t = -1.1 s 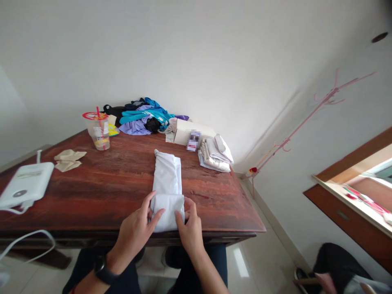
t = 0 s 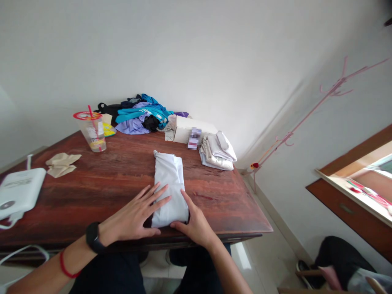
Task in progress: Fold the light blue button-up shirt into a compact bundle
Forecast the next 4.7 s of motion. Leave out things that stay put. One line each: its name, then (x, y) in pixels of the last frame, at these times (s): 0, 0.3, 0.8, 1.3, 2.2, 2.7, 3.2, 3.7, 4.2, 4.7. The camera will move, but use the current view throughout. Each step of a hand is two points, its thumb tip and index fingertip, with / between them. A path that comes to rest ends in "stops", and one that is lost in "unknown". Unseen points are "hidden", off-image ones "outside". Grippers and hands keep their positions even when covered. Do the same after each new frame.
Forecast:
light blue button-up shirt: (170, 191) (170, 189) (171, 187) (171, 185) (171, 187) (173, 193) (173, 213) (165, 216) (165, 215) (161, 215)
left hand: (157, 231)/(172, 198) (157, 227)/(175, 200) (148, 210)/(178, 200) (152, 213)/(175, 195) (159, 194)/(177, 190) (166, 210)/(177, 198) (170, 210)/(173, 214) (155, 204)/(147, 187) (170, 200)/(178, 187) (167, 204)/(174, 190)
right hand: (172, 227)/(181, 191) (174, 217)/(176, 196) (180, 208)/(182, 188) (176, 214)/(180, 183) (181, 197)/(177, 191) (181, 228)/(180, 200) (185, 208)/(181, 205) (177, 203)/(174, 204) (178, 200)/(179, 183) (175, 207)/(173, 188)

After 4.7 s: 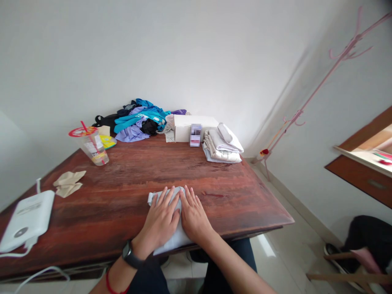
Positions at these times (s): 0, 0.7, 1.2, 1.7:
light blue button-up shirt: (171, 220) (176, 223) (175, 224) (181, 230)
left hand: (176, 209)/(181, 193) (182, 205)/(177, 183) (182, 209)/(169, 197) (188, 211)/(179, 198)
right hand: (185, 210)/(180, 191) (191, 204)/(189, 193) (187, 214)/(190, 197) (192, 206)/(194, 190)

